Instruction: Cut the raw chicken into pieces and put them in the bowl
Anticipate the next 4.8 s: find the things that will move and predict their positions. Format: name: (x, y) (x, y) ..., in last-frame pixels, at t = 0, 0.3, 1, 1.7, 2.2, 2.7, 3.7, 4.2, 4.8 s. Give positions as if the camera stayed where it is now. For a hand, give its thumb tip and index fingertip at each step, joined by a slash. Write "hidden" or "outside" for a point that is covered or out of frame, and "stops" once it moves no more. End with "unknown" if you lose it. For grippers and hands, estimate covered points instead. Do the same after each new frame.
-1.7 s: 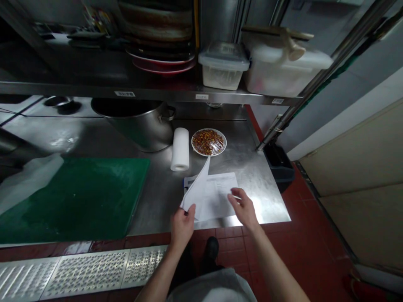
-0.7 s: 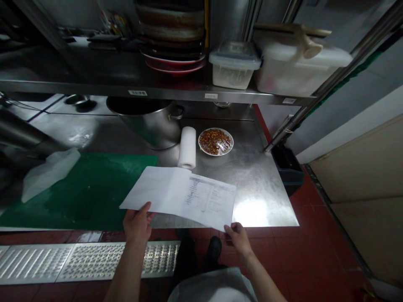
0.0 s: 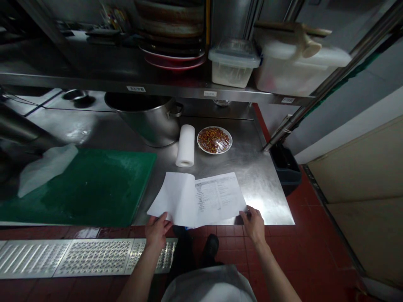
white printed paper booklet: (198, 200) (194, 202) (197, 201) (206, 195) (212, 192) (201, 195) stops
left hand: (169, 214)/(162, 215) (160, 221)/(154, 224) (181, 221)/(177, 223) (194, 221)/(191, 218) (187, 195)/(176, 190) unknown
right hand: (243, 211)/(246, 207) (243, 213)/(244, 213) (240, 214)/(243, 209) (252, 205)/(253, 205) (239, 204)/(245, 195) (187, 222)/(188, 206) (269, 204)/(277, 199) stops

